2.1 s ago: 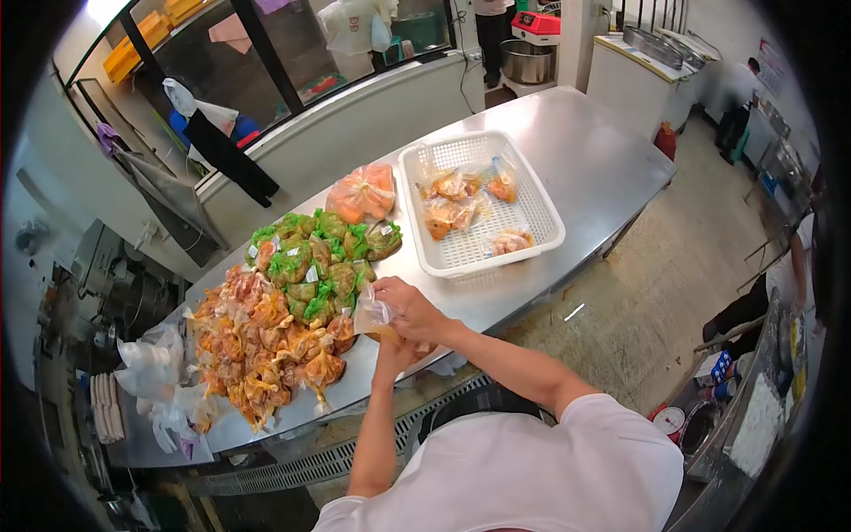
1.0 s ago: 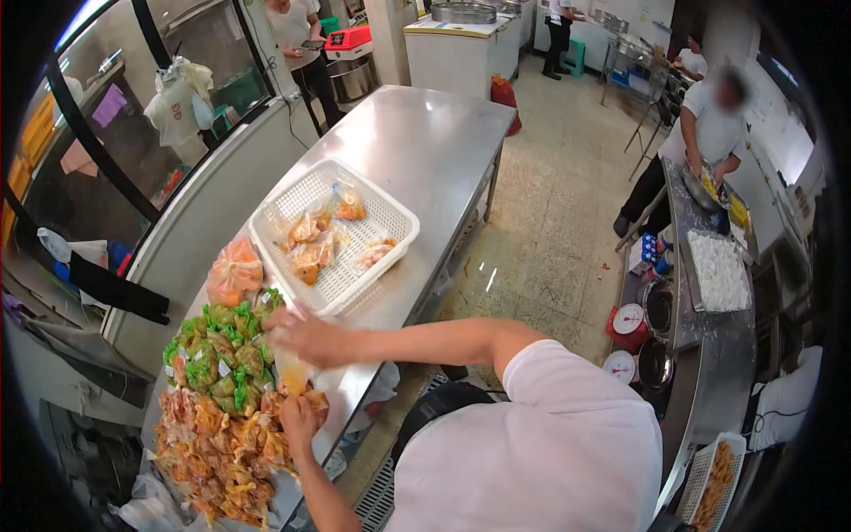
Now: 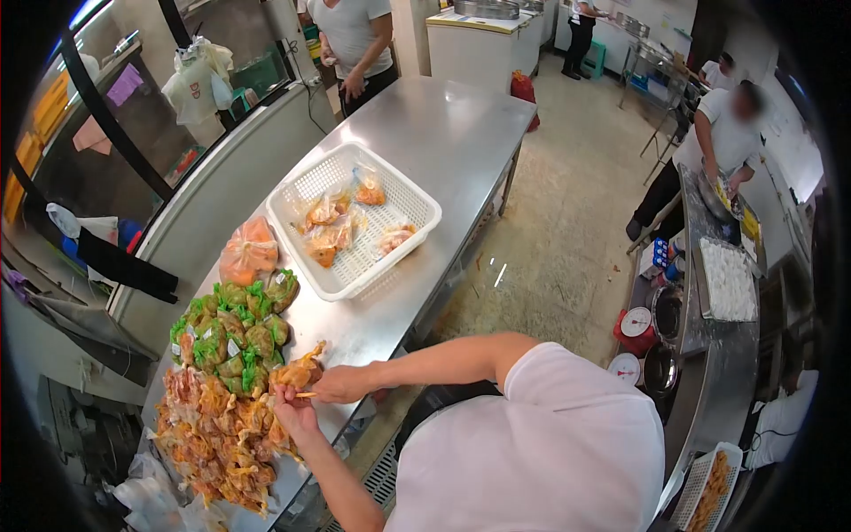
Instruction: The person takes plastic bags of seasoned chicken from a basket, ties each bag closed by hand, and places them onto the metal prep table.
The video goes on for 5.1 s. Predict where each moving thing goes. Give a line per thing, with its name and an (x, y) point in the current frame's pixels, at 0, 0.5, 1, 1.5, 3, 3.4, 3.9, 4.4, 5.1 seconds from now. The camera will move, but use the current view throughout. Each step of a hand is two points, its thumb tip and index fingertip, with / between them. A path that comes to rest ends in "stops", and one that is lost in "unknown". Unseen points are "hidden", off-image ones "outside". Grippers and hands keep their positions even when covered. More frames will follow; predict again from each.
clear bag of seasoned chicken: (368, 192) (368, 192) (368, 192) (368, 192) (368, 192) (373, 195) (349, 172) (326, 329) (349, 393)
left hand: (275, 383)/(282, 388) (310, 397)/(313, 382) (313, 397)/(317, 398) (313, 394)/(315, 389) (317, 219)/(318, 216) (367, 186)/(366, 191) (321, 166)/(321, 165) (277, 321)/(280, 318) (348, 375)/(332, 363)
right hand: (320, 401)/(328, 394) (310, 381)/(322, 390) (319, 395)/(325, 389) (324, 399)/(319, 392) (411, 258)/(400, 254) (450, 240)/(442, 238) (411, 229)/(402, 227) (312, 292)/(309, 287) (297, 388)/(288, 384)

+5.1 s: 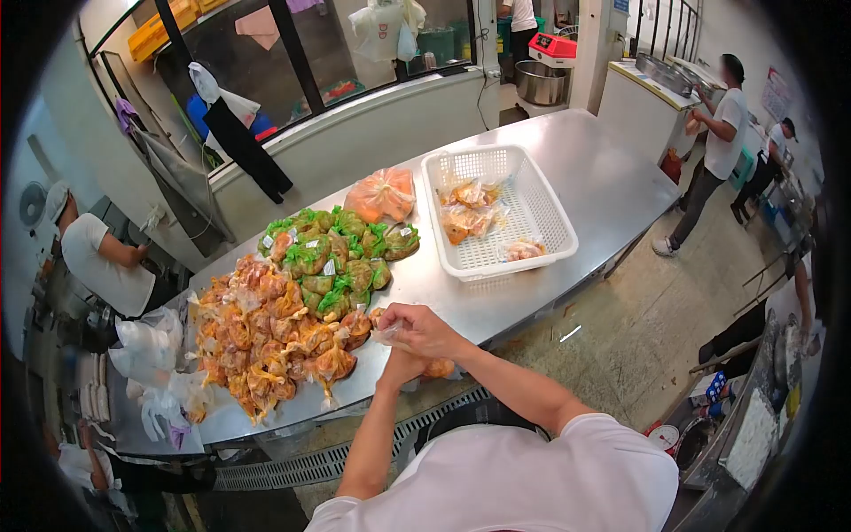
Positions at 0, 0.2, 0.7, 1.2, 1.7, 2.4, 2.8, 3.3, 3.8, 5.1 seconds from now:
clear bag of seasoned chicken: (428, 362) (417, 353) (437, 355) (426, 349) (424, 331) (416, 329) (424, 321) (432, 323) (410, 362) hidden
left hand: (431, 347)/(423, 328) (417, 338)/(415, 332) (444, 350)/(445, 356) (425, 341)/(425, 343) (422, 335)/(424, 335) (418, 329)/(426, 331) (417, 332)/(421, 329) (438, 333)/(438, 335) (404, 360)/(403, 352) (497, 198)/(489, 189)
right hand: (391, 333)/(385, 326) (397, 317)/(395, 300) (422, 303)/(420, 304) (444, 293)/(445, 294) (422, 312)/(425, 324) (420, 328)/(423, 335) (431, 341)/(435, 343) (442, 344)/(442, 337) (415, 333)/(415, 329) (542, 241)/(543, 234)

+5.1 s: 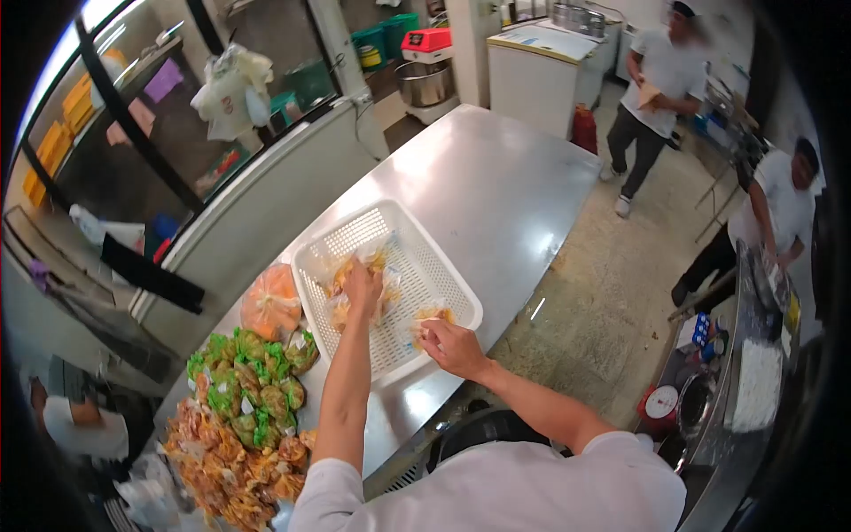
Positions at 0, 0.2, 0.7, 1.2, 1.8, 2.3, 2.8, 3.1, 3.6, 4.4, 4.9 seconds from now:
clear bag of seasoned chicken: (351, 275) (355, 282) (344, 316) (314, 453) (352, 479) (360, 464) (342, 463) (333, 456) (324, 465) (320, 463) (316, 469)
left hand: (379, 275)/(369, 266) (360, 265)/(357, 267) (266, 276)/(280, 278) (307, 452)/(300, 440) (365, 474)/(366, 464) (361, 461)/(370, 468) (335, 462)/(341, 470) (329, 451)/(341, 449) (337, 478)/(338, 476) (331, 474)/(339, 473) (325, 472)/(330, 466)
right hand: (428, 340)/(428, 330) (428, 339)/(428, 330) (368, 333)/(369, 312) (296, 442)/(296, 442) (325, 483)/(329, 479) (328, 447)/(337, 443) (348, 452)/(339, 447) (324, 454)/(333, 456) (339, 483)/(349, 477) (336, 474)/(349, 477) (330, 488)/(330, 485)

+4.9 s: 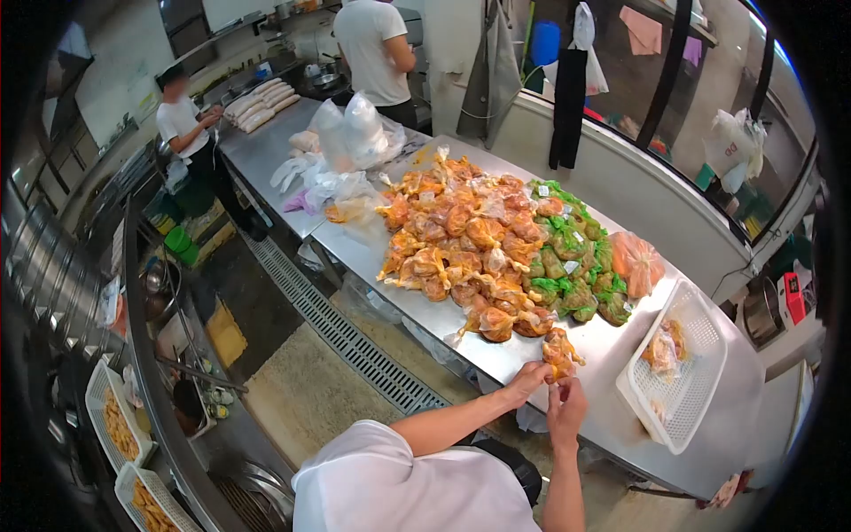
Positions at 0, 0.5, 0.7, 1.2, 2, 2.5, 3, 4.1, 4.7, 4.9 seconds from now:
clear bag of seasoned chicken: (557, 362) (553, 380) (565, 382) hidden hidden hidden hidden hidden hidden hidden
clear bag of seasoned chicken: (658, 410) (658, 410) (658, 410) (658, 410) (705, 409) (646, 371) (590, 334) (599, 358) (603, 365) (597, 369)
left hand: (553, 370)/(559, 373) (546, 380)/(556, 365) (551, 385)/(569, 374) (608, 270)/(610, 262) (734, 374)/(728, 375) (672, 292)/(669, 293) (598, 343)/(602, 334) (598, 358)/(606, 342) (596, 366)/(609, 347) (588, 372)/(602, 359)
right hand: (557, 386)/(562, 385) (564, 380)/(565, 383) (597, 371)/(594, 368) (661, 429)/(663, 420) (684, 430)/(697, 422) (678, 359)/(684, 356) (617, 320)/(621, 322) (617, 361)/(615, 356) (607, 384)/(608, 372) (615, 369)/(609, 365)

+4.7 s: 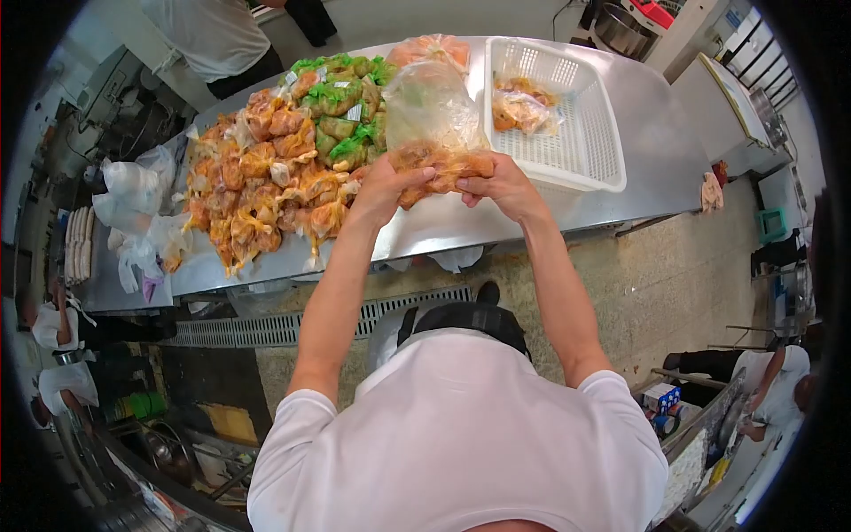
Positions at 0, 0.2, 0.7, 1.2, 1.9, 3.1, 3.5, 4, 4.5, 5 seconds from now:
clear bag of seasoned chicken: (440, 169) (440, 177) (433, 193) (432, 229) (410, 218) (421, 193) (425, 189) (274, 119) hidden hidden
left hand: (428, 177)/(431, 148) (430, 188)/(438, 164) (443, 186)/(444, 185) (443, 217)/(438, 222) (428, 212)/(422, 214) (412, 194)/(417, 193) (429, 204)/(426, 196) (268, 129)/(263, 115) (510, 78)/(513, 73) (529, 87)/(523, 81)
right hand: (457, 184)/(453, 171) (452, 164)/(450, 164) (426, 167)/(425, 151) (445, 135)/(438, 135) (442, 191)/(447, 202) (440, 204)/(443, 192) (449, 211)/(448, 201) (522, 181)/(516, 156) (602, 188)/(600, 168) (619, 210)/(617, 195)

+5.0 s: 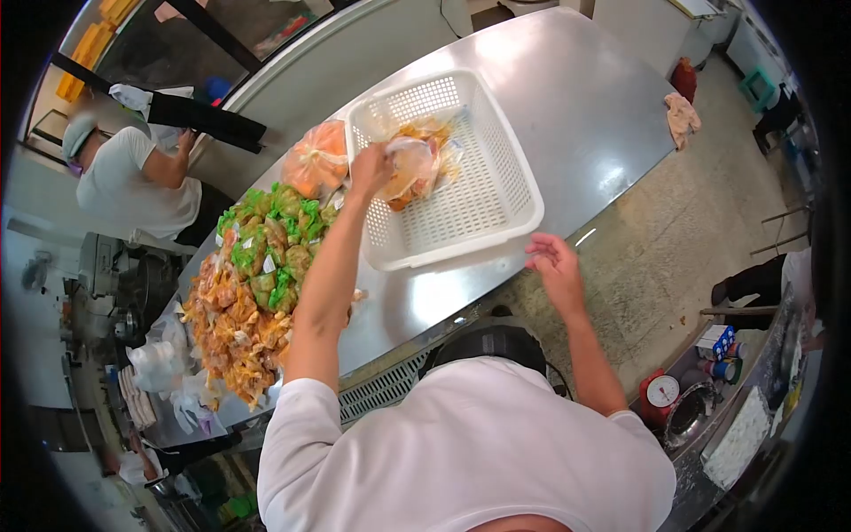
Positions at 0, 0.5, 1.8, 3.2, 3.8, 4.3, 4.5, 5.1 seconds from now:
clear bag of seasoned chicken: (408, 173) (325, 241) (324, 358) (315, 328) (311, 337) (321, 341) (347, 365) (215, 288)
left hand: (394, 157)/(388, 152) (249, 201)/(262, 200) (336, 364)/(334, 363) (321, 350)/(327, 348) (322, 346)/(330, 340) (324, 355)/(323, 352) (347, 366)/(348, 357) (229, 273)/(217, 273)
right hand: (535, 259)/(530, 239) (319, 217)/(322, 195) (286, 328)/(291, 325) (323, 339)/(332, 343) (324, 362)/(321, 359) (335, 353)/(338, 349) (318, 349)/(319, 345) (474, 282)/(466, 257)

